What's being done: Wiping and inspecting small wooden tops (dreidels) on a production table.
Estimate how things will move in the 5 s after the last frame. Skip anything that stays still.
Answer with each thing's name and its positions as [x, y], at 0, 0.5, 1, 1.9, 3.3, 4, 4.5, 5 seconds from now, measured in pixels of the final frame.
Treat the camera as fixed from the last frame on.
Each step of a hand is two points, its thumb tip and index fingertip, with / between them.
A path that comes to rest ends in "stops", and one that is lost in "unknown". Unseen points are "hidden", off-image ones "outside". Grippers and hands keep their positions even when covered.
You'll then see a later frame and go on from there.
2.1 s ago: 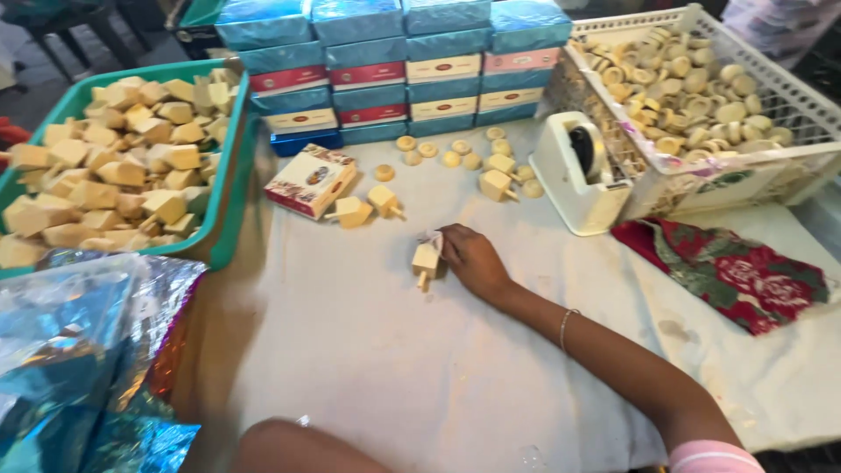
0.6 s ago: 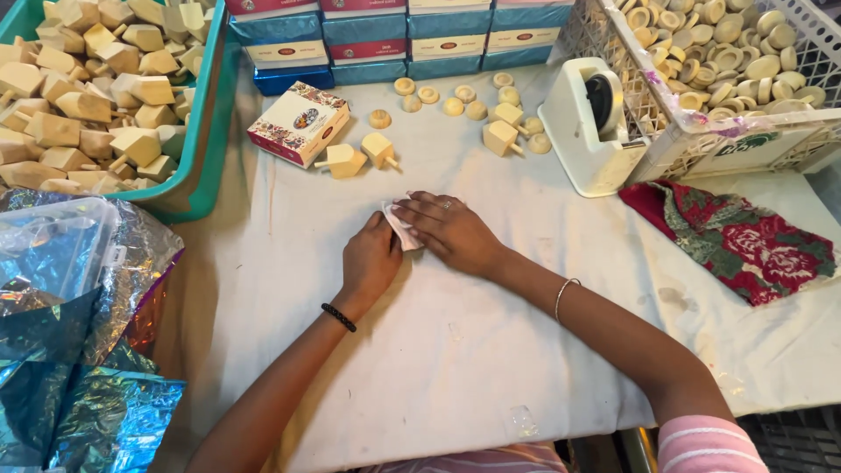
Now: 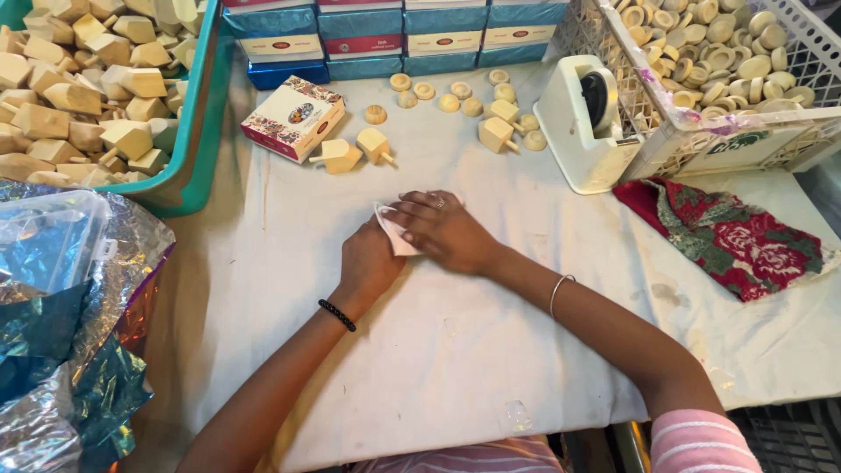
small white wiping cloth: [397, 230] [439, 197] [416, 217] [446, 192] [410, 202] [421, 177] [426, 200] [458, 177]
pale wooden dreidel: hidden [424, 212] [433, 215] [448, 221] hidden [411, 193] [416, 192] [420, 191]
left hand: [402, 238]/[395, 224] [404, 222]/[403, 227] [416, 232]/[420, 224] [414, 235]/[424, 221] [402, 221]/[407, 214] [399, 201]/[407, 206] [407, 229]/[424, 213] [404, 207]/[412, 204]
right hand: [422, 226]/[409, 215] [449, 197]/[438, 190] [420, 222]/[414, 203] [468, 175]/[455, 166] [412, 236]/[400, 196] [429, 195]/[415, 164] [436, 200]/[425, 188] [470, 176]/[458, 177]

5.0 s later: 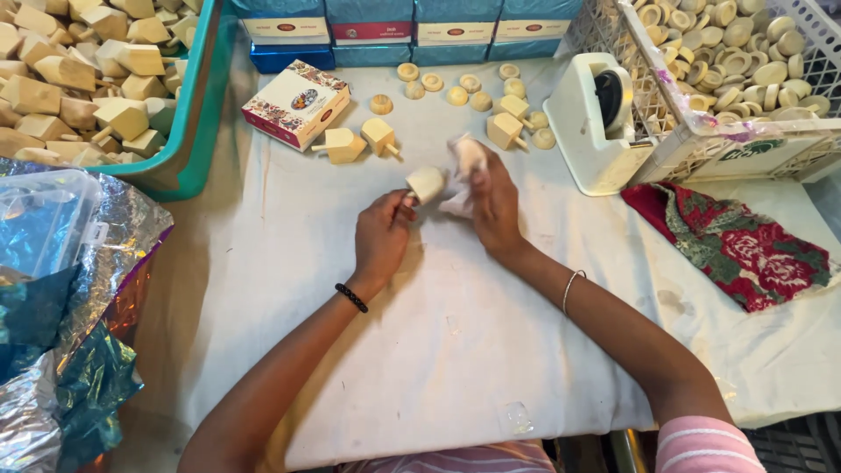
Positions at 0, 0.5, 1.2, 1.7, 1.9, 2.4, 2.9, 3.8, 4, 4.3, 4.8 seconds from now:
small white wiping cloth: [464, 171] [420, 196] [456, 174] [428, 191] [428, 192] [460, 182] [440, 193] [468, 198] [448, 192] [427, 202] [420, 202]
pale wooden dreidel: [424, 184] [425, 184] [425, 183] [442, 204] [442, 205] [441, 204] [444, 208] [436, 191] [435, 192] hidden hidden
left hand: [407, 199]/[415, 197] [413, 220]/[423, 211] [396, 198]/[402, 184] [410, 210]/[414, 202] [409, 206]/[413, 192] [403, 215]/[415, 189] [410, 213]/[419, 193] [411, 204]/[415, 188] [407, 206]/[410, 195] [408, 212]/[413, 200] [402, 215]/[411, 205]
right hand: [476, 170]/[464, 171] [431, 201]/[424, 187] [459, 168]/[452, 159] [425, 221]/[418, 192] [426, 221]/[421, 187] [465, 171]/[445, 175] [433, 215]/[424, 190] [470, 169]/[463, 185] [454, 187]/[451, 175] [434, 218]/[423, 186] [446, 215]/[417, 186]

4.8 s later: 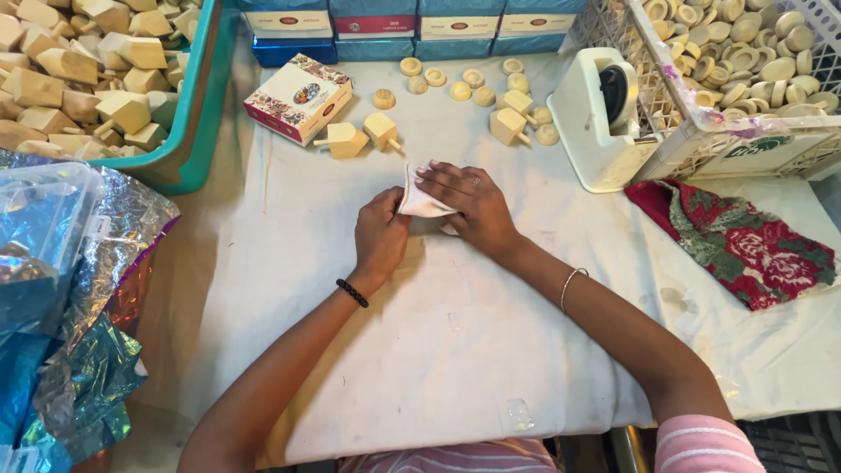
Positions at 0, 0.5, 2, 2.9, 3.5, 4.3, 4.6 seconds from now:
small white wiping cloth: [423, 197] [420, 187] [462, 190] [448, 215] [453, 210] [442, 208] [454, 211]
pale wooden dreidel: hidden hidden [437, 194] [414, 198] [416, 200] [415, 194] [426, 191]
left hand: [405, 209]/[413, 199] [402, 187]/[409, 207] [440, 210]/[429, 176] [424, 207]/[402, 188] [408, 218]/[418, 188] [404, 183]/[408, 185] [429, 201]/[422, 171]
right hand: [449, 210]/[420, 180] [446, 209]/[419, 171] [466, 164]/[455, 156] [452, 203]/[436, 185] [461, 192]/[449, 179] [437, 206]/[432, 189] [449, 191]/[446, 178]

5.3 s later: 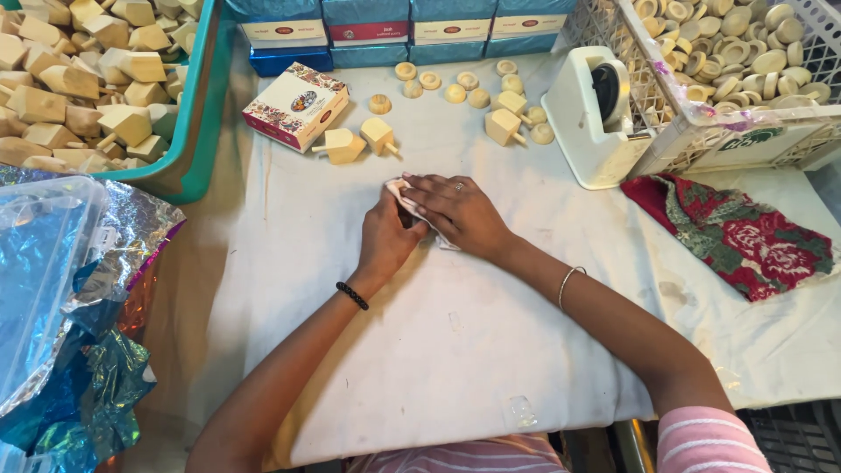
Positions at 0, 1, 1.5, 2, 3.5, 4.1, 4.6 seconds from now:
small white wiping cloth: [414, 208] [410, 216] [437, 186] [474, 158] [426, 177] [420, 197] [414, 206]
pale wooden dreidel: [343, 146] [343, 146] [343, 146] [343, 146] [429, 199] hidden hidden
left hand: [425, 222]/[411, 197] [372, 174]/[362, 149] [335, 186]/[325, 155] [332, 190]/[326, 151] [387, 216]/[405, 213] [399, 222]/[406, 219] [399, 220]/[403, 219]
right hand: [425, 218]/[405, 193] [423, 212]/[416, 192] [435, 194]/[430, 174] [496, 169]/[479, 154] [462, 188]/[440, 160] [448, 208]/[420, 193] [425, 214]/[404, 192]

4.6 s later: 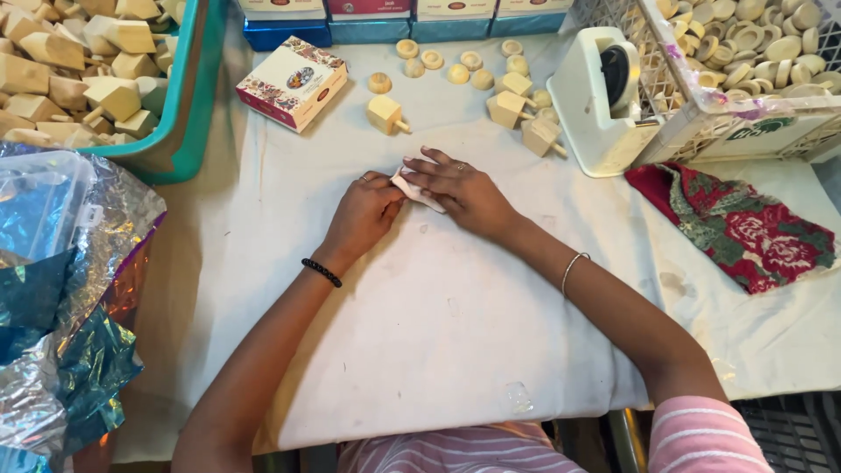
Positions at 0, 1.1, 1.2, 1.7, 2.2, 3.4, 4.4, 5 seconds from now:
left hand: [398, 202]/[403, 202] [398, 206]/[404, 197] [394, 212]/[400, 198] [405, 202]/[408, 196] [403, 202]/[408, 193] [402, 197]/[391, 153] [420, 201]/[407, 161] [404, 199]/[401, 155]
right hand: [425, 197]/[404, 174] [446, 198]/[411, 180] [438, 201]/[409, 188] [426, 187]/[413, 161] [427, 183]/[413, 159] [424, 199]/[404, 172] [423, 212]/[401, 179] [426, 199]/[411, 166]

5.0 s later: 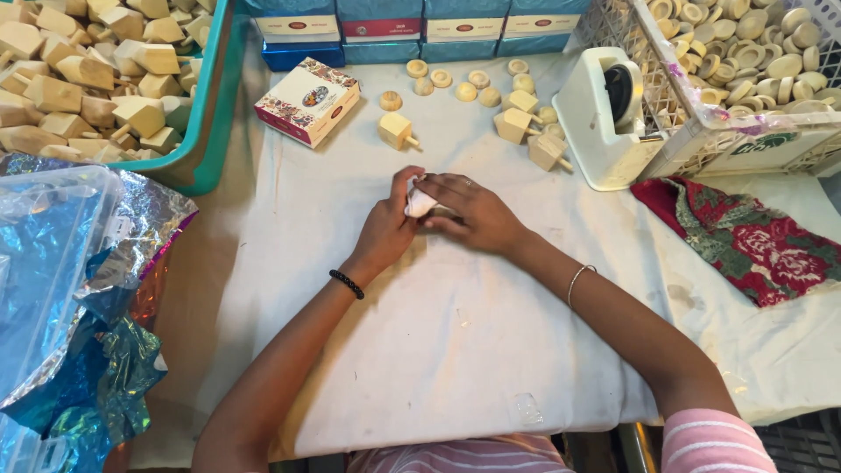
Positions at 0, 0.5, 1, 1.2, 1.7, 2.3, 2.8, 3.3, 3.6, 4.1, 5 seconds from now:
small white wiping cloth: [419, 200] [453, 184] [423, 197] [434, 183] [415, 203] [410, 218] [435, 184] [427, 222] [428, 224] [450, 209] [428, 226]
left hand: [417, 212]/[415, 169] [414, 213]/[429, 179] [411, 207]/[418, 165] [416, 199]/[422, 172] [418, 216]/[409, 165] [416, 216]/[402, 156] [418, 204]/[410, 160] [416, 225]/[426, 176] [424, 231]/[447, 212] [429, 236]/[449, 226] [428, 225]/[424, 198]
right hand: [439, 211]/[425, 179] [469, 202]/[443, 180] [434, 201]/[426, 175] [445, 191]/[438, 177] [429, 215]/[411, 189] [430, 217]/[413, 191] [442, 192]/[438, 190] [431, 235]/[420, 204] [435, 232]/[424, 199] [458, 183]/[437, 203] [425, 227]/[422, 200]

